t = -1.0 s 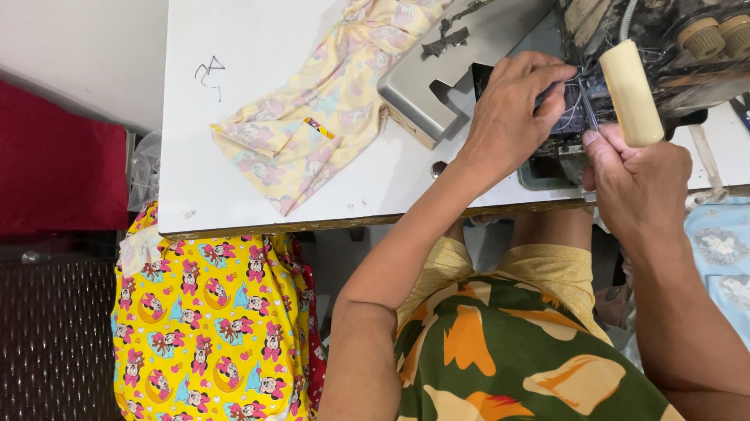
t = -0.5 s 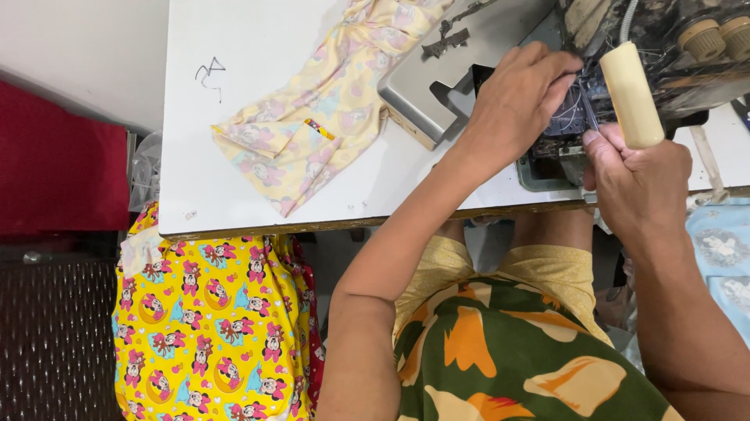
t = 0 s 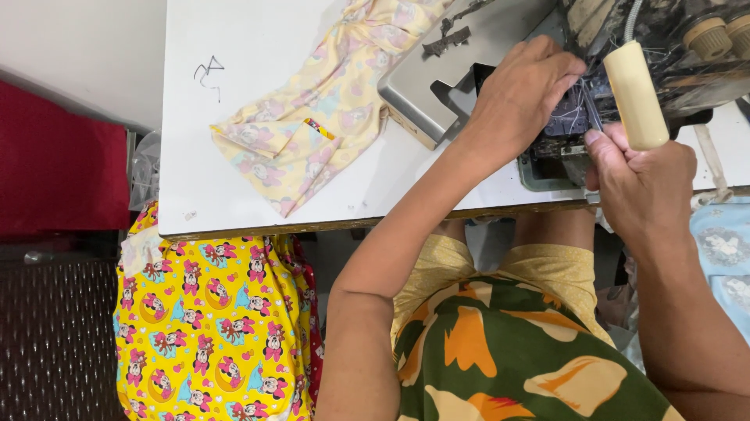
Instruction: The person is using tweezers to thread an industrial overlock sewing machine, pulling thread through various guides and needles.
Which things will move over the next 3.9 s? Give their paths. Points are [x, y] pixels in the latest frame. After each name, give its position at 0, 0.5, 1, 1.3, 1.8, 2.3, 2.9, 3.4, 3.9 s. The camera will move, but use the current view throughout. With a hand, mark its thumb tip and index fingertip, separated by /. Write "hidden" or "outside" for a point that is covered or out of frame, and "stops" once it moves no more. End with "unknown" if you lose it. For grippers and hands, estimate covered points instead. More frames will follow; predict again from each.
metal tweezers: [592, 111] [591, 110] [592, 112] [593, 111] [593, 119] [635, 167] [678, 120] [659, 123] [660, 125]
white thread: [579, 98] [580, 97] [581, 95] [579, 87] [570, 85] [598, 74] [646, 57] [675, 54] [652, 63]
left hand: [571, 78]/[580, 70] [575, 77]/[579, 73] [573, 79]/[575, 74] [561, 78]/[566, 80] [540, 62]/[546, 64] [597, 83]/[594, 64] [627, 66]/[632, 55] [668, 54]/[660, 56] [646, 57]/[636, 63]
right hand: [595, 134]/[593, 167] [595, 132]/[591, 150] [596, 132]/[591, 155] [597, 133]/[595, 160] [596, 143]/[598, 158] [654, 195]/[651, 167] [699, 150]/[692, 133] [671, 150]/[674, 135] [677, 151]/[674, 139]

